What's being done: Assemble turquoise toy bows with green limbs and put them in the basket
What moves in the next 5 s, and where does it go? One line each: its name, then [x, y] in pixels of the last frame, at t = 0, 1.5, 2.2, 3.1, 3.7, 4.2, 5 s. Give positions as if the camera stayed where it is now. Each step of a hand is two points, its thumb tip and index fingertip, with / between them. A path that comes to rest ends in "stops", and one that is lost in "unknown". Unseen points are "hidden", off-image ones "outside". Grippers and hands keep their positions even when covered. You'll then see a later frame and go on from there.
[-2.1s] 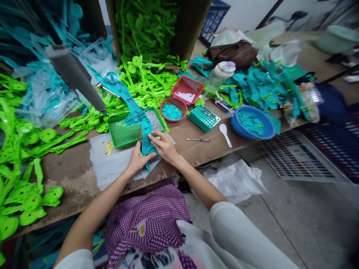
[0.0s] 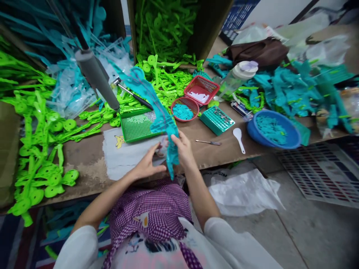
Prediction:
turquoise toy bow body: [159, 117] [145, 153] [145, 156] [144, 155] [135, 160] stops
thin purple string: [157, 112] [123, 157] [104, 163] [109, 162] [146, 155] [134, 157] [141, 175]
left hand: [165, 168]/[160, 144] [105, 162]/[99, 158] [95, 158]/[86, 159] [97, 158]/[91, 155] [96, 162]/[92, 158] [95, 164]/[91, 162] [139, 172]/[140, 170]
right hand: [171, 135]/[170, 133] [144, 162]/[140, 157] [110, 155]/[111, 157] [120, 166]/[121, 167] [199, 137]/[199, 139] unknown

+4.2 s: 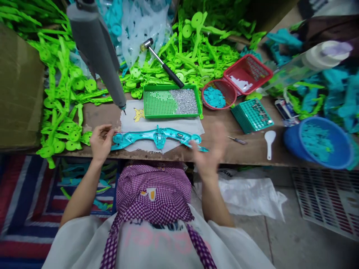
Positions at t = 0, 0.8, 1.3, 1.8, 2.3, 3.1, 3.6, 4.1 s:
thin purple string: [151, 133] [164, 150] [233, 154] [169, 139] [173, 140] [165, 138] stops
left hand: [114, 131]/[109, 128] [162, 147]/[165, 146] [169, 139]/[167, 127] [148, 139]/[147, 139] [154, 135]/[156, 136] [154, 137]/[155, 137] [155, 137]/[157, 137] [156, 137]/[158, 138]

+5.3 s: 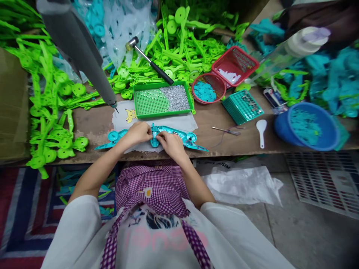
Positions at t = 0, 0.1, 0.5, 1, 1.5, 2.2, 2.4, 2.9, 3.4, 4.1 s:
thin purple string: [156, 134] [157, 134] [158, 134] [158, 134] [154, 133] [149, 133] [147, 134] [145, 132] [105, 131] [134, 133]
left hand: [149, 135]/[150, 137] [150, 136]/[150, 138] [151, 134]/[150, 137] [150, 136]/[150, 139] [145, 131]/[145, 134] [138, 132]/[138, 132] [137, 132]/[137, 133] [135, 129]/[134, 130] [85, 135]/[81, 135] [50, 128]/[51, 129]
right hand: [158, 136]/[157, 137] [158, 137]/[157, 137] [165, 138]/[161, 135] [165, 136]/[162, 137] [159, 134]/[157, 131] [161, 137]/[158, 136] [160, 138]/[157, 139] [160, 138]/[157, 139] [162, 129]/[162, 134] [178, 145]/[179, 144]

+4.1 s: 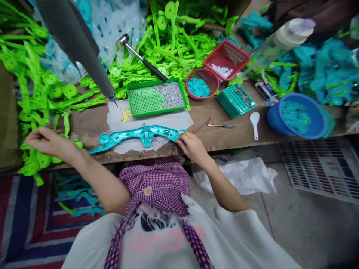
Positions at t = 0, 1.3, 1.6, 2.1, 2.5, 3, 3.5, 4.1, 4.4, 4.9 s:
turquoise toy bow body: [146, 134] [146, 133] [163, 131] stops
thin purple string: [129, 133] [123, 125] [185, 121] [185, 121] [185, 121] [185, 121] [185, 121] [185, 121] [185, 121] [137, 133]
green bow limb with round end: hidden hidden hidden [56, 154] [56, 157] [74, 142] [71, 135] [88, 143] [128, 149] [158, 129]
tangled green bow limbs: [39, 160] [39, 160] [39, 160] [46, 157] [46, 159] [49, 149] [41, 141] [56, 141] [46, 150] [46, 150]
left hand: [42, 132]/[42, 134] [79, 124]/[84, 120] [63, 146]/[59, 140] [68, 157]/[38, 164] [71, 153]/[47, 157] [65, 142]/[63, 141] [35, 135]/[39, 135] [53, 149]/[51, 147] [91, 121]/[92, 111] [118, 119]/[118, 120]
right hand: [176, 143]/[176, 141] [159, 140]/[150, 129] [171, 140]/[165, 129] [141, 147]/[136, 143] [93, 162]/[82, 156] [86, 149]/[74, 139] [81, 139]/[82, 133] [102, 156]/[95, 137] [139, 164]/[135, 143] [170, 146]/[168, 127]

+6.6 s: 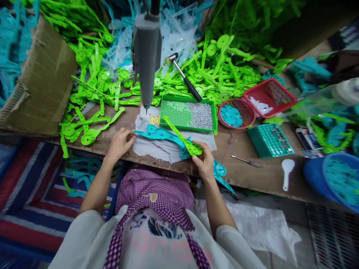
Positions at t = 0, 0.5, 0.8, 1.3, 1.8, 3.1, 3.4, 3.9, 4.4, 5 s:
thin purple string: [157, 147] [156, 147] [156, 147] [153, 149] [154, 152] [156, 150] [157, 151] [158, 151] [158, 151] [157, 131]
green bow limb with round end: [186, 142] [185, 142] [185, 142] [183, 141] [178, 148] [146, 127] [144, 125] [143, 128] stops
left hand: [134, 137]/[135, 134] [142, 134]/[141, 135] [140, 141]/[137, 141] [140, 135]/[141, 129] [139, 143]/[137, 137] [145, 156]/[149, 151] [146, 155]/[149, 151] [146, 155]/[148, 151] [145, 155]/[148, 151] [136, 122]/[135, 120]
right hand: [192, 156]/[193, 143] [191, 155]/[192, 143] [191, 156]/[192, 143] [188, 154]/[190, 141] [178, 163]/[182, 144] [147, 136]/[150, 129] [147, 136]/[148, 130] [147, 139]/[146, 132] [158, 136]/[154, 125] [184, 147]/[183, 139]

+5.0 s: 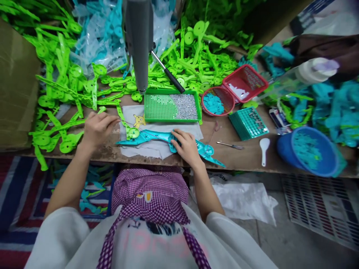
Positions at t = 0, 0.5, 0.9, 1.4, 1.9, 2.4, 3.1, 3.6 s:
turquoise toy bow body: [173, 140] [175, 140] [178, 141] [184, 146] [180, 144] stops
thin purple string: [140, 129] [142, 123] [146, 130] [132, 143] [126, 147] [127, 151] [128, 151] [130, 148]
green bow limb with round end: [128, 127] [128, 127] [128, 127] [128, 127] [128, 127] [128, 127] [128, 135] [128, 135]
left hand: [119, 121]/[118, 120] [121, 112]/[118, 112] [116, 119]/[115, 120] [102, 135]/[102, 132] [124, 146]/[123, 148] [128, 152]/[126, 149] [128, 152]/[126, 153] [128, 149]/[126, 147]
right hand: [172, 140]/[170, 133] [176, 142]/[176, 142] [181, 142]/[180, 144] [181, 146]/[178, 142] [126, 148]/[127, 146] [125, 148]/[127, 151] [128, 152]/[127, 151] [128, 144]/[129, 145]

